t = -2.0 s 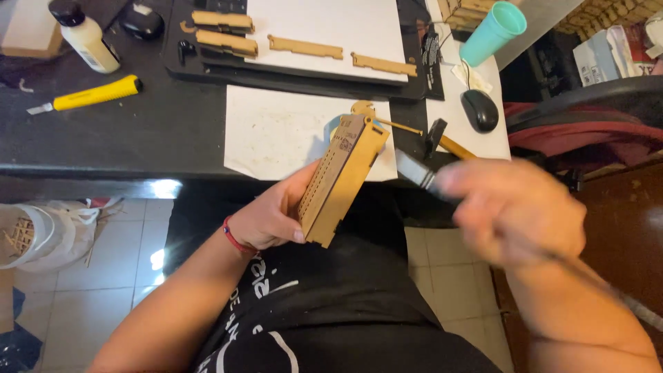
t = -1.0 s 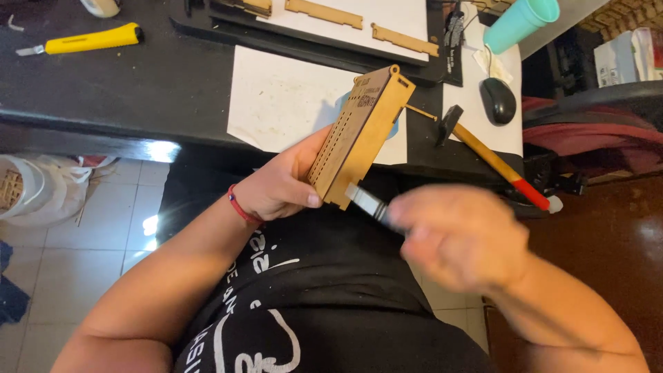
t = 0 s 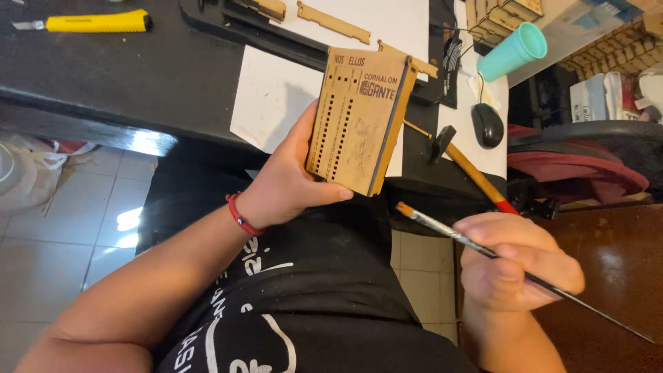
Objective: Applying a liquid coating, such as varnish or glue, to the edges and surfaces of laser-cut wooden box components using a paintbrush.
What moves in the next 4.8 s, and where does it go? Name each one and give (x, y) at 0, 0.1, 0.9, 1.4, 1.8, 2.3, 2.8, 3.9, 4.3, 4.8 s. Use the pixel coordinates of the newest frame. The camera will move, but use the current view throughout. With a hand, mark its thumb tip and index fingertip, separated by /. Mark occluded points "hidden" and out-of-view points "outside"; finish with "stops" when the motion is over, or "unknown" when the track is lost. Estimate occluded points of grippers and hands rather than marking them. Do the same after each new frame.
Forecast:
engraved laser-cut wooden box: (359, 121) (360, 120) (358, 144) (374, 135) (372, 136) (373, 148) (362, 150) (348, 158) (332, 160) (308, 117)
black-handled paintbrush: (518, 270) (535, 268) (461, 195) (455, 188) (449, 188) (433, 187) (424, 197) (420, 206) (533, 221) (534, 121)
left hand: (353, 191)/(345, 100) (354, 189)/(341, 95) (346, 217)/(359, 121) (352, 206)/(336, 92) (350, 210)/(341, 99) (358, 174)/(350, 113) (335, 161)/(339, 124) (323, 226)/(323, 132) (310, 211)/(302, 127) (300, 179)/(279, 88)
right hand: (499, 270)/(502, 253) (528, 270)/(535, 253) (442, 196)/(443, 181) (425, 174)/(435, 163) (423, 168)/(426, 166) (404, 176)/(414, 167) (405, 188)/(406, 176) (408, 219)/(407, 193) (556, 245)/(513, 206) (511, 111)/(506, 105)

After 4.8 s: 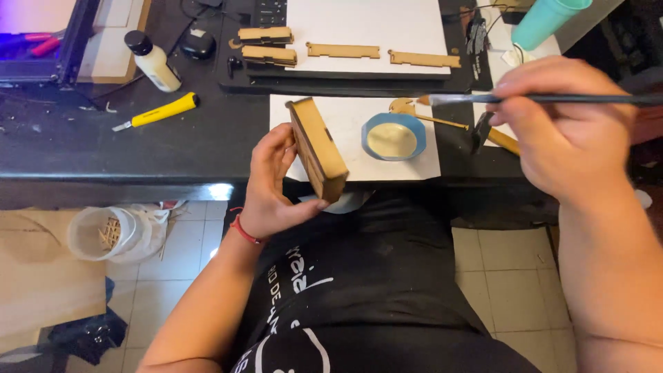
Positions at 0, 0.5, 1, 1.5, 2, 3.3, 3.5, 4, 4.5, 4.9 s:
engraved laser-cut wooden box: (318, 149) (318, 144) (338, 160) (353, 163) (359, 170) (368, 199) (365, 200) (364, 191) (360, 178) (359, 180)
black-handled paintbrush: (544, 98) (457, 109) (492, 102) (513, 90) (499, 186) (522, 211) (529, 230) (522, 215) (508, 181) (511, 130)
left hand: (324, 204)/(288, 132) (330, 201)/(295, 128) (345, 211)/(306, 142) (350, 213)/(325, 145) (353, 216)/(331, 151) (359, 230)/(340, 175) (358, 231)/(337, 175) (358, 226)/(336, 168) (358, 215)/(334, 157) (353, 211)/(333, 154)
right hand: (512, 96)/(509, 89) (431, 124)/(432, 122) (461, 105)/(465, 105) (507, 82)/(511, 90) (437, 176)/(446, 167) (474, 197)/(488, 190) (477, 228)/(485, 219) (488, 226)/(489, 214) (475, 187)/(478, 181) (459, 142)/(470, 134)

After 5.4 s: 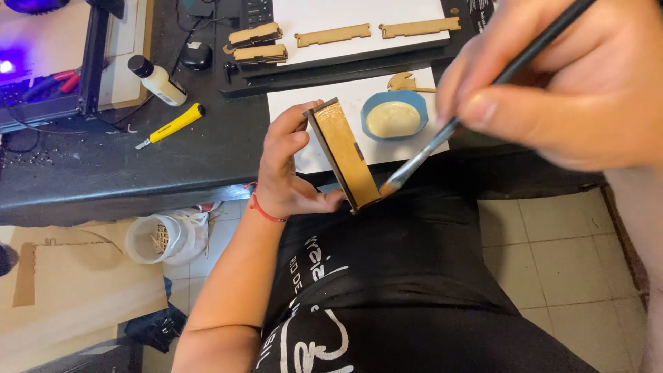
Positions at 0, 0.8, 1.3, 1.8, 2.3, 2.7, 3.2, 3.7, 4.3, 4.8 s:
engraved laser-cut wooden box: (344, 155) (348, 161) (352, 165) (354, 169) (352, 170) (350, 170) (351, 175) (351, 177) (339, 174) (308, 142)
black-handled paintbrush: (497, 83) (486, 82) (476, 95) (509, 94) (511, 87) (514, 113) (514, 108) (504, 105) (510, 127) (512, 80)
left hand: (343, 193)/(306, 136) (348, 195)/(312, 138) (350, 196)/(316, 142) (352, 202)/(320, 148) (352, 201)/(318, 147) (350, 202)/(318, 149) (348, 205)/(317, 151) (351, 208)/(319, 154) (347, 208)/(312, 149) (268, 170)/(327, 123)
right hand: (455, 102)/(459, 96) (423, 122)/(429, 110) (426, 139)/(429, 135) (436, 107)/(450, 93) (463, 89)/(472, 88) (450, 146)/(459, 143) (456, 146)/(462, 138) (451, 143)/(454, 134) (454, 156)/(459, 149) (531, 70)/(536, 62)

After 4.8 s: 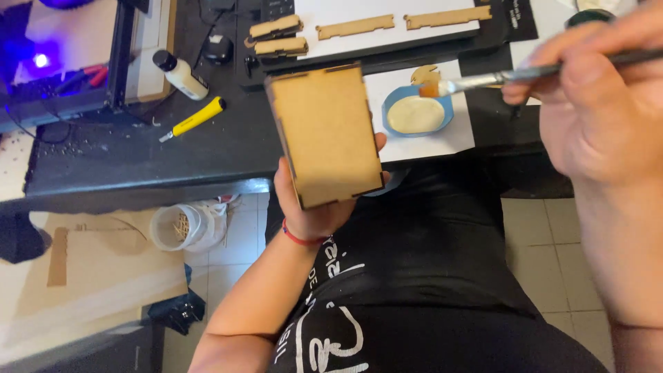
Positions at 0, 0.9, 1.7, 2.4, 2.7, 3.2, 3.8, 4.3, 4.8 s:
engraved laser-cut wooden box: (325, 136) (320, 149) (314, 167) (314, 164) (329, 165) (343, 166) (345, 162) (343, 159) (319, 108)
black-handled paintbrush: (549, 70) (534, 134) (503, 90) (516, 69) (516, 70) (448, 141) (417, 226) (421, 252) (446, 262)
left hand: (284, 163)/(345, 116) (313, 183)/(323, 149) (305, 197)/(323, 165) (304, 188)/(321, 155) (320, 187)/(340, 159) (328, 186)/(355, 163) (326, 184)/(358, 159) (324, 180)/(354, 152) (304, 139)/(333, 104)
right hand: (572, 59)/(577, 51) (563, 132)/(560, 123) (469, 98)/(464, 93) (483, 73)/(484, 77) (511, 61)/(508, 70) (411, 143)/(421, 128) (388, 208)/(394, 202) (395, 240)/(391, 230) (398, 239)/(389, 218)

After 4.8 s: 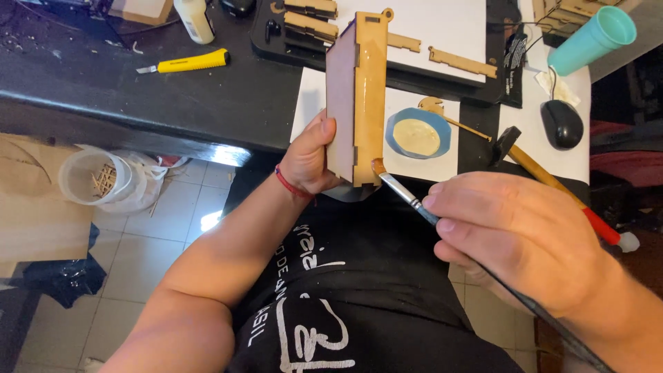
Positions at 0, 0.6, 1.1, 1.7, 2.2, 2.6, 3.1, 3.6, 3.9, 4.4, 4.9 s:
engraved laser-cut wooden box: (357, 98) (360, 86) (358, 89) (358, 98) (357, 100) (358, 103) (359, 102) (364, 106) (364, 104) (374, 130) (377, 139)
black-handled paintbrush: (492, 274) (538, 244) (540, 244) (540, 228) (523, 260) (530, 249) (526, 221) (525, 211) (528, 212) (545, 179) (541, 167)
left hand: (335, 123)/(369, 100) (335, 111)/(371, 87) (333, 113)/(368, 92) (334, 121)/(365, 99) (333, 123)/(367, 103) (336, 123)/(367, 102) (337, 125)/(369, 98) (344, 127)/(378, 102) (342, 129)/(376, 105) (348, 144)/(385, 124) (353, 150)/(386, 132)
right hand: (437, 244)/(444, 221) (482, 225)/(484, 205) (485, 230)/(483, 208) (493, 212)/(473, 182) (465, 240)/(438, 214) (466, 225)/(442, 201) (476, 212)/(451, 188) (473, 198)/(449, 180) (486, 215)/(460, 196) (493, 182)/(474, 172) (489, 162)/(474, 153)

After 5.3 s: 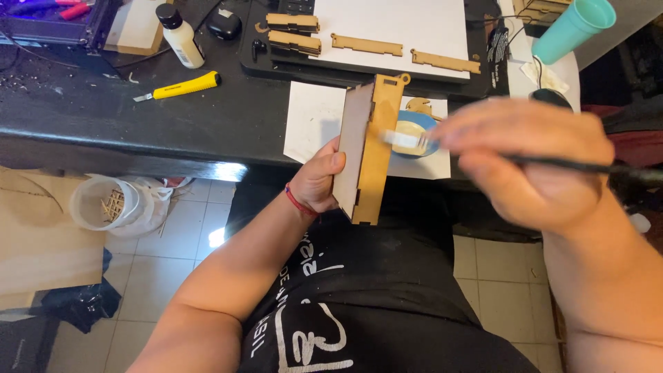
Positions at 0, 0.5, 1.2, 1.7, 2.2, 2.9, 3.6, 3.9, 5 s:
engraved laser-cut wooden box: (368, 148) (369, 155) (367, 173) (366, 174) (370, 174) (375, 174) (376, 178) (380, 183) (400, 161)
black-handled paintbrush: (523, 157) (520, 189) (578, 115) (574, 136) (587, 117) (564, 112) (546, 205) (564, 164) (613, 202)
left hand: (344, 159)/(375, 136) (346, 163)/(379, 142) (346, 172)/(378, 156) (344, 172)/(377, 156) (347, 172)/(382, 157) (353, 174)/(388, 157) (352, 176)/(391, 161) (355, 184)/(395, 165) (389, 186)/(387, 143)
right hand: (463, 153)/(450, 145) (455, 190)/(436, 183) (527, 115)/(504, 109) (533, 122)/(508, 117) (543, 114)/(516, 110) (519, 106)/(499, 103) (486, 188)/(467, 179) (510, 161)/(491, 156) (595, 195)/(578, 173)

